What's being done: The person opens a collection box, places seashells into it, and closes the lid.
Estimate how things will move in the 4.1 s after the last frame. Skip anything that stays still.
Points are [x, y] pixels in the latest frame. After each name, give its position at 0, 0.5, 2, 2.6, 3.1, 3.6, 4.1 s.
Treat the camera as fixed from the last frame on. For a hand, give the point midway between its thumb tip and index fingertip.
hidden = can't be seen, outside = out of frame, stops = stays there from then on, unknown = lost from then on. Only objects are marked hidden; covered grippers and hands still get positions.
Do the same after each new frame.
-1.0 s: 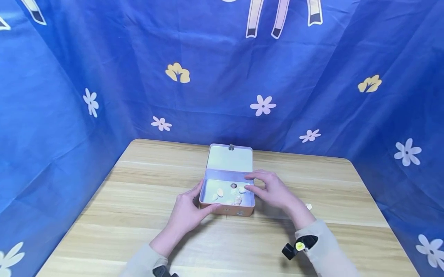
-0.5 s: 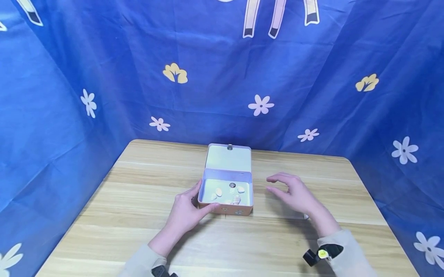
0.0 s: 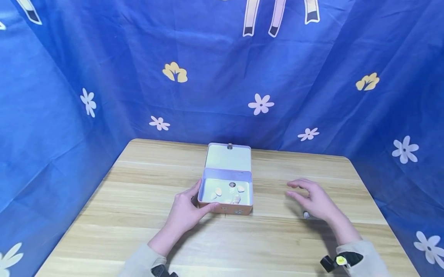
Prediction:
small white seashell: hidden hidden [306, 197] [294, 183] [277, 178] [260, 177] [244, 178]
right hand: [277, 190] [287, 199] [293, 198] [280, 183] [263, 179] [246, 178] [229, 181]

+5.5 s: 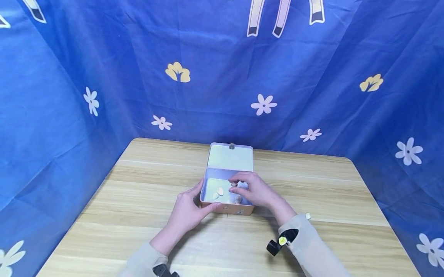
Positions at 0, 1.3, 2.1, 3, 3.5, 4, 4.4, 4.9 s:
small white seashell: [308, 215] [308, 215] [308, 215] [307, 215] [304, 201] [290, 190] [281, 185] [269, 180]
right hand: [218, 187] [274, 196] [292, 215] [294, 217] [290, 203] [277, 192] [267, 187] [255, 183]

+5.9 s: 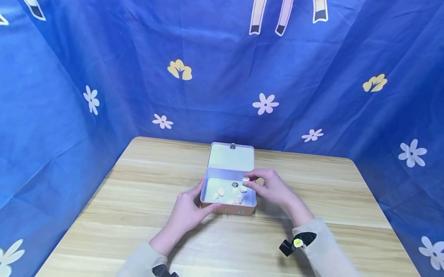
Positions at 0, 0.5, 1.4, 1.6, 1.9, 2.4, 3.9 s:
left hand: [200, 192] [199, 191] [200, 191] [200, 191] [199, 188] [195, 174] [194, 157]
right hand: [231, 182] [223, 186] [221, 186] [223, 185] [227, 184] [233, 177] [245, 164]

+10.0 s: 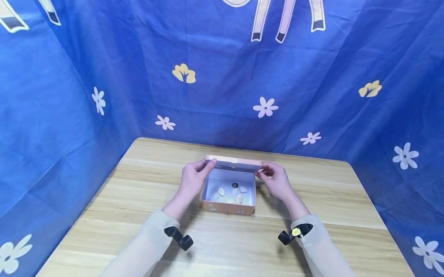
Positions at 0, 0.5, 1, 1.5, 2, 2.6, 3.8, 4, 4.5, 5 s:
left hand: [201, 159] [201, 161] [199, 162] [199, 162] [199, 166] [200, 168] [199, 178] [199, 180] [199, 183] [198, 186]
right hand: [245, 172] [246, 173] [251, 176] [241, 186] [226, 187] [221, 187] [218, 198] [218, 201] [217, 204] [216, 207]

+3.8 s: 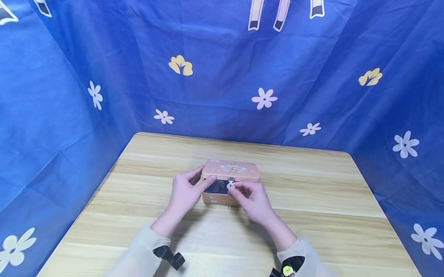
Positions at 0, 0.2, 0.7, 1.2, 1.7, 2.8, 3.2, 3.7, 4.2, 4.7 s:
left hand: [198, 171] [198, 173] [198, 176] [198, 179] [198, 183] [198, 186] unknown
right hand: [217, 190] [217, 193] [216, 196] [215, 200] [215, 203] [216, 205] [217, 206] [217, 206] [218, 205] [221, 203]

